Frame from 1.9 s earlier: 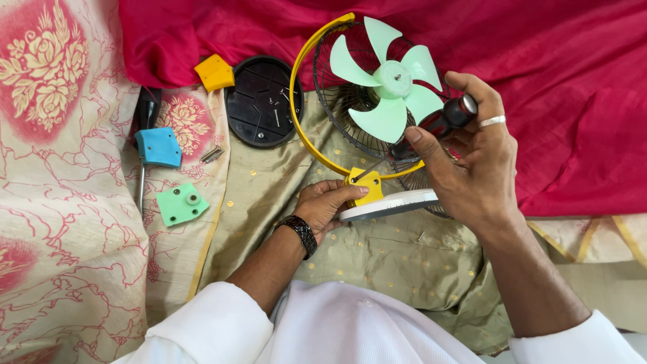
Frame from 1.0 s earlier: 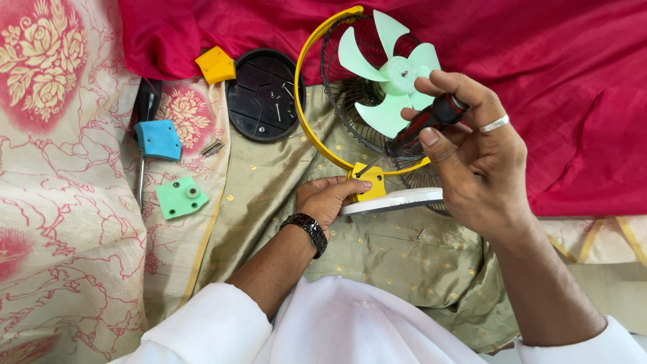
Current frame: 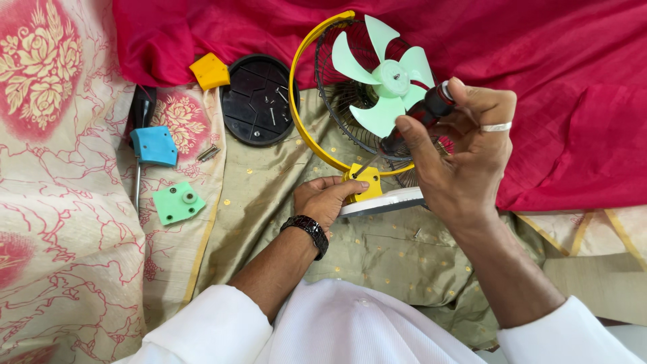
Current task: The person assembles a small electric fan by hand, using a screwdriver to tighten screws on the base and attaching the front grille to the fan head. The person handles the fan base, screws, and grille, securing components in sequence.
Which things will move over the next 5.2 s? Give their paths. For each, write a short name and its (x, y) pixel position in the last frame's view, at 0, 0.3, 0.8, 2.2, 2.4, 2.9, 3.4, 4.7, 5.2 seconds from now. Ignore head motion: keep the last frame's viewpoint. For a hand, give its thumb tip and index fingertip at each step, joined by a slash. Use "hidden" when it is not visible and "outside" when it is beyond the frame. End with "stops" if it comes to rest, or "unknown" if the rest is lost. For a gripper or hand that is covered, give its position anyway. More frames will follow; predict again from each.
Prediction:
right hand: (405, 124)/(455, 90) (406, 124)/(455, 89) (412, 127)/(462, 96) (408, 133)/(454, 98) (402, 123)/(455, 103) (402, 135)/(449, 104) (402, 131)/(451, 100) (397, 129)/(450, 107) (387, 140)/(439, 108)

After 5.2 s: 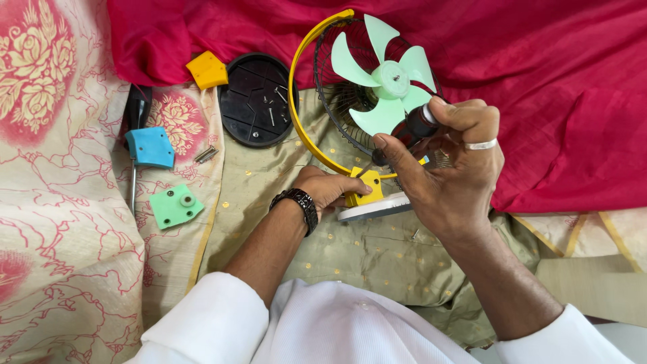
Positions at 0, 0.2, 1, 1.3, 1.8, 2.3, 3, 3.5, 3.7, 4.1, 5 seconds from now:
red and black screwdriver: (403, 136) (398, 134) (418, 131) (420, 129) (424, 128) (422, 136) (421, 136) (430, 138) (442, 135) (444, 131) (541, 162)
left hand: (367, 192)/(354, 186) (370, 194)/(358, 187) (370, 191)/(359, 190) (371, 190)/(358, 188) (368, 188)/(358, 185) (367, 188)/(357, 186) (367, 188)/(355, 187) (369, 188)/(356, 186) (369, 187)/(357, 185) (369, 187)/(356, 184) (344, 164)/(339, 173)
right hand: (383, 138)/(435, 105) (390, 147)/(430, 109) (399, 141)/(443, 104) (398, 132)/(450, 100) (406, 133)/(454, 107) (407, 136)/(457, 110) (411, 144)/(456, 117) (412, 142)/(461, 123) (408, 141)/(463, 122) (402, 135)/(459, 110) (541, 153)/(591, 160)

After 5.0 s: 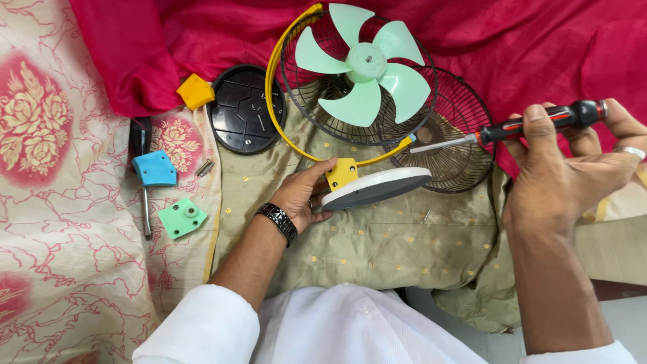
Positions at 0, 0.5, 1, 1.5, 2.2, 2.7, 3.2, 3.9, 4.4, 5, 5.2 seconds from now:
red and black screwdriver: (511, 128) (500, 193) (453, 151) (485, 234) (462, 216) stops
small fan with green blades and yellow frame: (357, 101) (349, 99) (345, 96) (381, 88) (381, 88) (381, 88) (381, 88) (379, 72) stops
black wire front grille: (437, 132) (437, 132) (437, 132) (437, 132) (475, 119) (494, 75) (383, 62) (371, 72) (368, 70) (366, 73) (368, 76)
left hand: (331, 162)/(334, 170) (283, 128)/(276, 139) (282, 97)/(279, 84) (328, 90)/(313, 95) (460, 126)/(434, 121) (465, 50)/(457, 40) (342, 25)/(339, 32) (319, 56)/(287, 63) (298, 80)/(292, 76) (297, 84)/(287, 72) (300, 89)/(287, 76)
right hand: (535, 112)/(605, 108) (469, 139)/(480, 149) (407, 121)/(413, 128) (455, 208)/(461, 209) (518, 135)/(533, 133) (515, 131)/(537, 123) (463, 55)/(452, 62) (444, 58)/(433, 71) (446, 48)/(426, 66) (439, 47)/(423, 57) (436, 46)/(417, 55)

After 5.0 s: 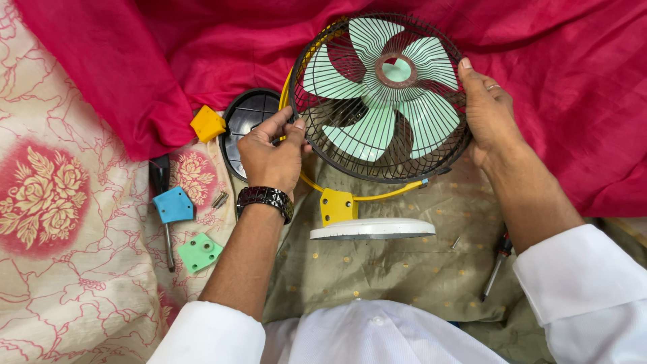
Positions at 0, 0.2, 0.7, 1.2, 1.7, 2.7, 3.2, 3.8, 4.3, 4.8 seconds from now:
small fan with green blades and yellow frame: (376, 121) (378, 124) (372, 118) (369, 119) (366, 166) (376, 184) (378, 185) (501, 177) (495, 176) (464, 178)
black wire front grille: (382, 96) (385, 99) (382, 95) (379, 98) (383, 141) (389, 143) (390, 139) (504, 104) (482, 120) (450, 116)
left hand: (301, 124)/(292, 110) (304, 129)/(293, 113) (299, 125)/(298, 121) (297, 130)/(296, 131) (294, 154)/(292, 153) (302, 160)/(298, 157) (298, 150)/(307, 150) (347, 66)/(351, 53) (335, 103)/(338, 87) (303, 138)/(307, 128)
right hand: (468, 62)/(448, 74) (462, 64)/(440, 73) (460, 63)/(443, 80) (449, 64)/(450, 70) (460, 126)/(454, 132) (453, 119)/(435, 120) (456, 118)/(433, 117) (615, 157)/(615, 81) (550, 197)/(555, 132) (536, 185)/(508, 120)

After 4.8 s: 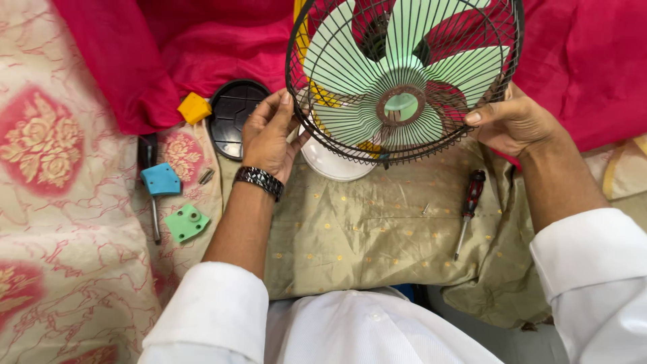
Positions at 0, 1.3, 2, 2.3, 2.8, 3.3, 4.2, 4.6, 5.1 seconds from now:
small fan with green blades and yellow frame: (397, 79) (346, 82) (339, 71) (340, 71) (342, 82) (344, 92) (338, 93) (338, 92) (340, 82)
black wire front grille: (403, 77) (357, 78) (349, 67) (350, 65) (352, 78) (353, 91) (348, 91) (347, 92) (349, 81)
left hand: (289, 96)/(292, 92) (233, 151)/(238, 138) (243, 145)/(240, 128) (243, 140)/(245, 130) (248, 148)/(241, 129) (251, 173)/(238, 160) (248, 173)/(240, 167) (242, 171)/(242, 147) outside
right hand: (468, 120)/(445, 76) (444, 91)/(404, 70) (435, 85)/(404, 59) (430, 77)/(420, 26) (445, 62)/outside (453, 44)/outside (448, 38)/outside (442, 37)/outside (448, 30)/outside

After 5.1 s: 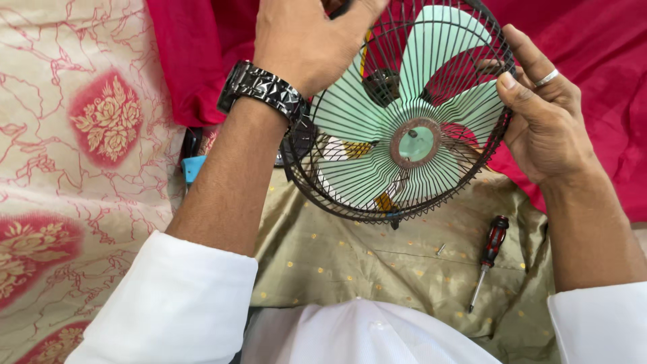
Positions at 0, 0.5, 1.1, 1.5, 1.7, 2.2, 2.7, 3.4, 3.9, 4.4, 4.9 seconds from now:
small fan with green blades and yellow frame: (392, 113) (398, 112) (400, 106) (399, 110) (397, 119) (395, 115) (402, 130) (403, 146) (399, 154) (401, 162) (397, 162)
black wire front grille: (401, 113) (404, 116) (408, 112) (407, 116) (402, 125) (404, 120) (411, 136) (414, 149) (407, 159) (409, 168) (406, 166)
left hand: outside/(343, 9) outside/(364, 6) outside (374, 2)/(373, 2) (370, 8)/(358, 17) (360, 0)/(358, 11) (285, 81)/(301, 116) (278, 171)/(270, 143) (334, 174)/(312, 150) (321, 179)/(302, 152) (291, 185)/(272, 148)
right hand: (503, 82)/(508, 30) (503, 79)/(508, 31) (509, 69)/(504, 38) (510, 73)/(510, 37) (502, 79)/(500, 41) (505, 71)/(488, 54) (530, 96)/(484, 91) (544, 129)/(484, 116) (519, 149)/(483, 130) (558, 155)/(495, 137) (570, 175)/(512, 154)

